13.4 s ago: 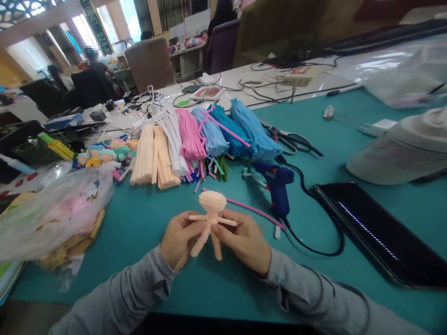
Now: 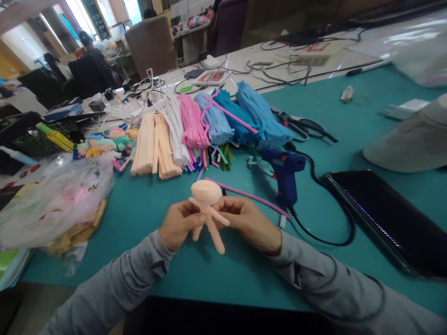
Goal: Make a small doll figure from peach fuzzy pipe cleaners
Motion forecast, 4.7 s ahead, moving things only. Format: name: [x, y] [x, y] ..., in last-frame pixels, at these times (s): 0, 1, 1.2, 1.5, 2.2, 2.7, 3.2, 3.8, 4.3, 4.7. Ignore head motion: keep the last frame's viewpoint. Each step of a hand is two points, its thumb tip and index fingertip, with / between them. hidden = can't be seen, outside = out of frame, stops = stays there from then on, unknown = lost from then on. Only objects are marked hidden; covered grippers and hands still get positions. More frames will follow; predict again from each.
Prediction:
peach pipe cleaner doll: [207, 210] [211, 217] [210, 219] [208, 212] [203, 205] [207, 203] [200, 197] [203, 204] [204, 206] [208, 209]
left hand: [208, 213]/[208, 216] [212, 222]/[207, 222] [213, 223]/[207, 224] [210, 217]/[202, 216] [208, 209]/[200, 208] [207, 207]/[202, 198] [205, 203]/[203, 199] [206, 208]/[200, 205] [207, 211]/[202, 210] [211, 216]/[205, 211]
right hand: [210, 215]/[212, 216] [210, 224]/[209, 215] [207, 227]/[204, 214] [207, 219]/[209, 210] [210, 210]/[211, 217] [206, 210]/[212, 220] [208, 205]/[215, 212] [206, 208]/[213, 213] [207, 211]/[212, 213] [205, 213]/[215, 215]

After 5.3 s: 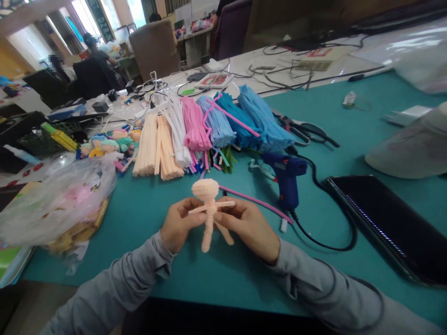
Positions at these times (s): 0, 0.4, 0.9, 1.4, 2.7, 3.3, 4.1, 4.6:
peach pipe cleaner doll: [210, 208] [210, 221] [211, 229] [216, 236] [209, 221] [208, 223] stops
left hand: [207, 215]/[203, 210] [210, 217]/[207, 193] [207, 233]/[208, 192] [215, 237]/[213, 197] [212, 223]/[204, 192] [212, 227]/[208, 194] [212, 228]/[209, 195] [211, 230]/[211, 199]
right hand: [207, 212]/[214, 216] [214, 224]/[209, 226] [217, 233]/[209, 232] [219, 242]/[211, 241] [210, 222]/[218, 228] [210, 228]/[219, 232] [210, 227]/[217, 234] [211, 232]/[219, 234]

